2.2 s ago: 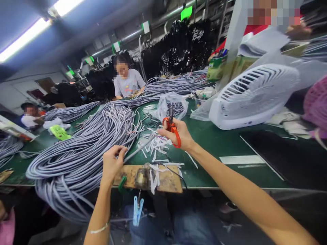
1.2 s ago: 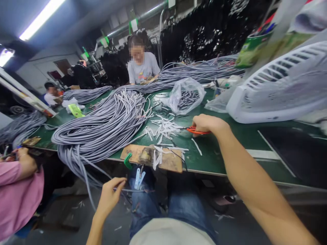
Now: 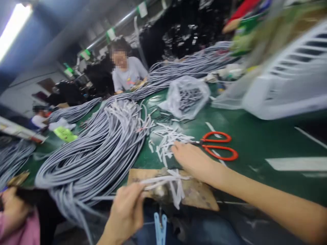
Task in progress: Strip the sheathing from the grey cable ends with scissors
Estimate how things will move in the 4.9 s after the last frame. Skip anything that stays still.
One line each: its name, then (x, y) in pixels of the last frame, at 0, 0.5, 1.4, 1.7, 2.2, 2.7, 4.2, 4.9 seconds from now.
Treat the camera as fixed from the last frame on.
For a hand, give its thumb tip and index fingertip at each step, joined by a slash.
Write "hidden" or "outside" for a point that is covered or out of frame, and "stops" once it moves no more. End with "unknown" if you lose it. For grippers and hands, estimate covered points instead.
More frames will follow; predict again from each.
grey cable: (144, 188) (152, 148) (149, 148) (150, 148) (145, 145) (149, 148) (144, 149) (145, 147)
left hand: (139, 194)/(147, 187) (153, 152)/(155, 153) (150, 148)/(154, 146) (151, 149)/(154, 146) (146, 146)/(148, 144) (151, 150)/(153, 148) (147, 149)/(148, 147) (146, 147)/(147, 147)

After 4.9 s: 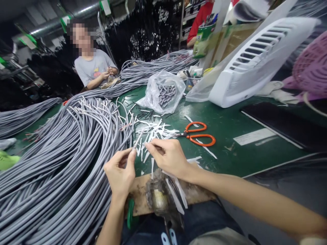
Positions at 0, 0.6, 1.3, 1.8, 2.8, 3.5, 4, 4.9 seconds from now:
grey cable: (133, 150) (138, 152) (135, 158) (130, 148) (133, 155) (129, 150) (134, 150) (129, 147)
thin metal pick: (155, 146) (153, 152) (150, 154) (149, 147) (148, 152) (147, 148) (148, 152) (146, 146)
right hand: (146, 144)/(153, 157) (144, 149)/(150, 160) (140, 152)/(146, 162) (139, 144)/(147, 155) (138, 149)/(145, 158) (139, 146)/(147, 157) (139, 149)/(144, 159) (139, 143)/(144, 152)

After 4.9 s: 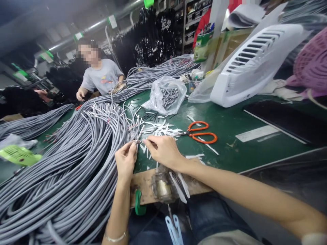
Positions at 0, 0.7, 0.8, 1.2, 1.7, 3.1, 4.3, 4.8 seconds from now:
grey cable: (136, 143) (139, 146) (139, 145) (136, 145) (137, 146) (139, 145) (130, 160) (128, 152)
left hand: (138, 143)/(138, 145) (141, 147)/(142, 143) (142, 147)/(143, 144) (138, 143)/(139, 144) (139, 145)/(141, 148) (143, 145)/(140, 143) (114, 143)/(122, 149) (104, 143)/(118, 150)
right hand: (144, 140)/(149, 148) (144, 140)/(152, 150) (144, 140)/(152, 151) (142, 148)/(146, 156) (143, 143)/(148, 152) (139, 142)/(144, 144) unknown

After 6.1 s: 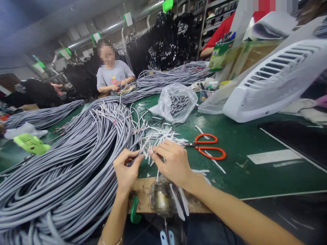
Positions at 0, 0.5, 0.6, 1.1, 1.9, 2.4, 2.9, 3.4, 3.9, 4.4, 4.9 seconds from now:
grey cable: (141, 154) (142, 155) (141, 154) (148, 157) (145, 153) (146, 153) (141, 149) (144, 156) (141, 152) stops
thin metal pick: (158, 155) (159, 155) (160, 155) (160, 151) (158, 148) (158, 148) (171, 168) (159, 145) (170, 148) (157, 145) (163, 144)
left hand: (142, 155)/(141, 156) (143, 154)/(144, 154) (143, 154)/(144, 154) (148, 156)/(151, 156) (145, 154)/(146, 154) (146, 154)/(147, 151) (140, 153)/(144, 153) (145, 157)/(134, 161) (141, 151)/(128, 158) stops
right hand: (151, 149)/(153, 155) (153, 148)/(155, 158) (153, 148)/(155, 157) (149, 149)/(159, 160) (149, 149)/(150, 154) (152, 150)/(152, 152) (152, 164)/(154, 168) (144, 158)/(143, 141) (147, 155)/(148, 138) (144, 155)/(143, 137) (144, 149)/(148, 148)

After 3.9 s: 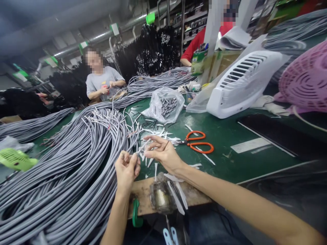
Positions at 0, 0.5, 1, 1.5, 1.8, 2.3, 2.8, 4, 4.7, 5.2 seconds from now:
grey cable: (138, 153) (139, 155) (139, 154) (141, 155) (138, 153) (140, 157) (140, 154) (138, 157) (144, 158) (140, 158)
thin metal pick: (165, 146) (153, 145) (158, 143) (160, 143) (159, 144) (173, 137) (155, 149) (156, 157) (159, 149) (165, 136)
left hand: (138, 153)/(126, 161) (142, 155)/(130, 164) (138, 155)/(127, 163) (141, 156)/(140, 157) (140, 155)/(140, 154) (148, 159)/(147, 157) (144, 159)/(143, 152) (140, 160)/(138, 154) (143, 161)/(148, 163) (143, 160)/(133, 166)
right hand: (144, 156)/(144, 140) (141, 156)/(139, 139) (141, 149)/(144, 149) (142, 156)/(142, 142) (143, 156)/(143, 146) (159, 134)/(159, 133) (145, 151)/(141, 153) (148, 152)/(147, 155) (149, 146)/(153, 157) (157, 131)/(159, 135)

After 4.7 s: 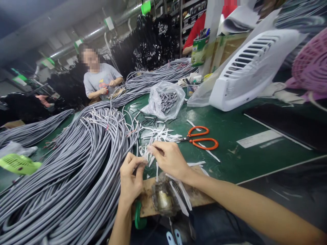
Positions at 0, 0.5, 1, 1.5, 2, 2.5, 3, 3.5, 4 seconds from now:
grey cable: (144, 159) (139, 160) (139, 160) (136, 156) (135, 161) (144, 157) (135, 157) (124, 149) (143, 154)
thin metal pick: (158, 149) (164, 135) (156, 147) (166, 144) (154, 152) (161, 139) (155, 142) (152, 136) (158, 135)
left hand: (142, 162)/(148, 164) (141, 162)/(132, 168) (142, 160)/(128, 165) (134, 158)/(134, 150) (130, 155)/(134, 156) (143, 158)/(145, 162) (126, 153)/(133, 156) (108, 136)/(114, 147) (155, 155)/(151, 156)
right hand: (148, 147)/(152, 158) (155, 130)/(158, 135) (140, 159)/(145, 156) (153, 140)/(151, 140) (143, 153)/(142, 157) (156, 135)/(157, 138) (145, 145)/(148, 151) (142, 139)/(145, 145) (146, 138)/(156, 145)

